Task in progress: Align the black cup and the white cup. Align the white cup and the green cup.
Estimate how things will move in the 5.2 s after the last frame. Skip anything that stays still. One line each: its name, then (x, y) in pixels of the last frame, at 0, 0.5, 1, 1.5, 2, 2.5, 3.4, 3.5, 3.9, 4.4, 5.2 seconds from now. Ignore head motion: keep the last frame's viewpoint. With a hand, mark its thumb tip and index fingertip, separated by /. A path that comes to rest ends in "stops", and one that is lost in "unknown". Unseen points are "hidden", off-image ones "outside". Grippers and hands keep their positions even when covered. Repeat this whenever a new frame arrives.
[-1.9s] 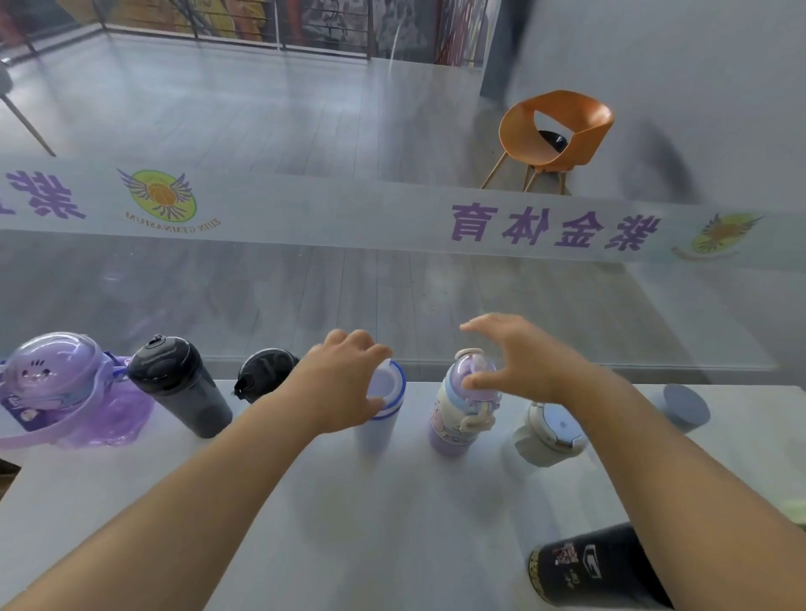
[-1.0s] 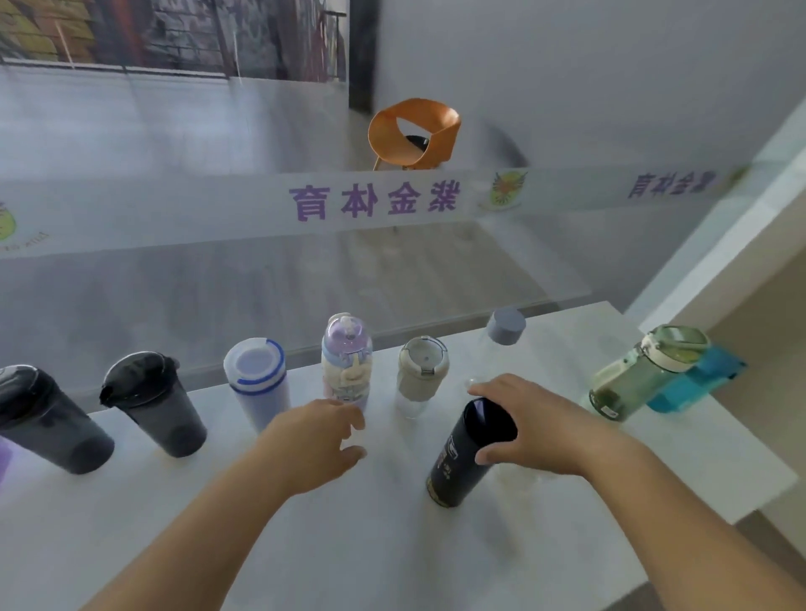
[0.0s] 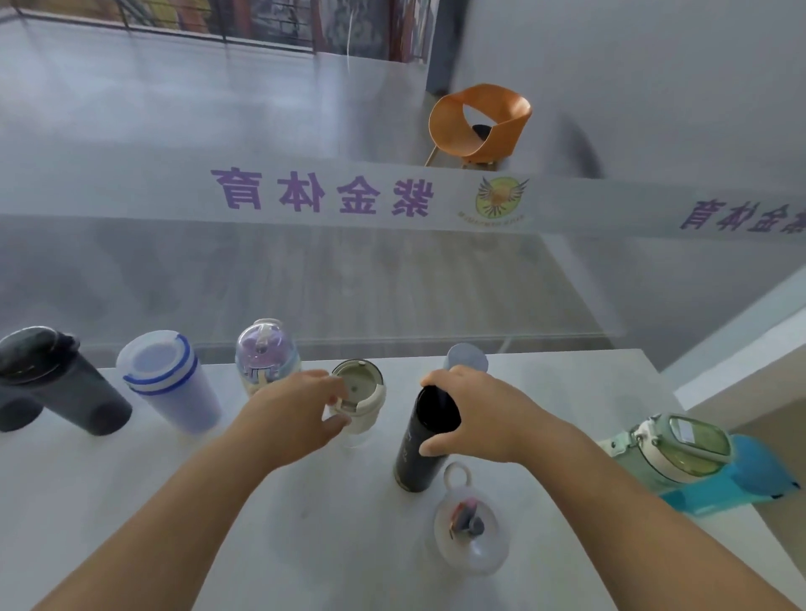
black thermos: (424, 440) (433, 435) (433, 435) (433, 435) (433, 435) (428, 435) (438, 372) stops
glass cup with cream sleeve and lid: (359, 397) (368, 403) (371, 394) (376, 385) (373, 382) (373, 383) (373, 383) (371, 381) (370, 379) (372, 380) (360, 380)
clear bottle with gray cap: (465, 362) (465, 362) (472, 368) (497, 374) stops
left hand: (350, 413)/(347, 395) (367, 407)/(387, 358) (376, 396)/(385, 354) (386, 383)/(388, 338) (375, 388)/(382, 341) (373, 389)/(379, 342) (370, 385)/(381, 344) (369, 383)/(378, 343) (368, 384)/(377, 341) (372, 386)/(377, 346) (450, 456)/(438, 426)
right hand: (415, 442)/(417, 383) (454, 358)/(460, 326) (473, 360)/(470, 330) (508, 363)/(499, 333) (458, 367)/(453, 327) (438, 425)/(415, 376) (454, 353)/(438, 317) (457, 352)/(440, 318) (448, 351)/(433, 313) (443, 359)/(430, 309) (562, 427)/(553, 389)

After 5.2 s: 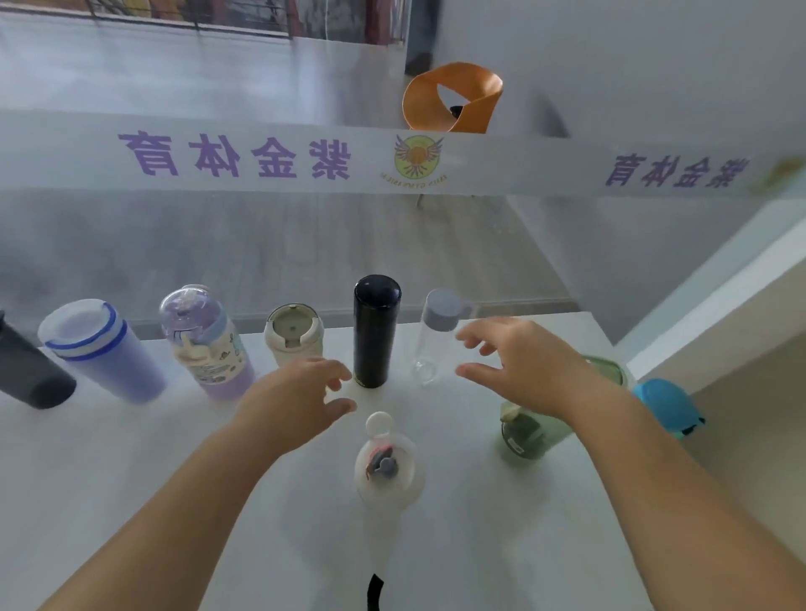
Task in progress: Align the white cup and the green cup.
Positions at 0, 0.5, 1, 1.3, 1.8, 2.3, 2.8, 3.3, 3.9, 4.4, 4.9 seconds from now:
white cup with loop lid: (388, 471) (388, 471) (399, 480) (436, 458) (499, 397) (506, 359) (517, 349) (516, 346) (508, 334) (519, 329) (520, 328)
green bottle with strap: (548, 420) (548, 415) (540, 420) (545, 414) (575, 355) (567, 331) (569, 327) (571, 327) (579, 318) (594, 309) (602, 313)
left hand: (361, 401)/(354, 375) (432, 468)/(422, 435) (414, 453)/(414, 443) (451, 429)/(448, 417) (514, 362)/(512, 359) (509, 324)/(508, 324) (559, 329)/(520, 318) (532, 355)/(521, 309) (527, 346)/(509, 305) (540, 320)/(519, 294) (575, 353)/(553, 335)
right hand: (455, 364)/(453, 332) (564, 394)/(569, 358) (556, 401)/(542, 359) (578, 405)/(551, 355) (602, 337)/(580, 300) (592, 309)/(577, 277) (586, 306)/(570, 268) (587, 304)/(571, 268) (591, 294)/(575, 261) (606, 280)/(594, 245) (671, 339)/(652, 309)

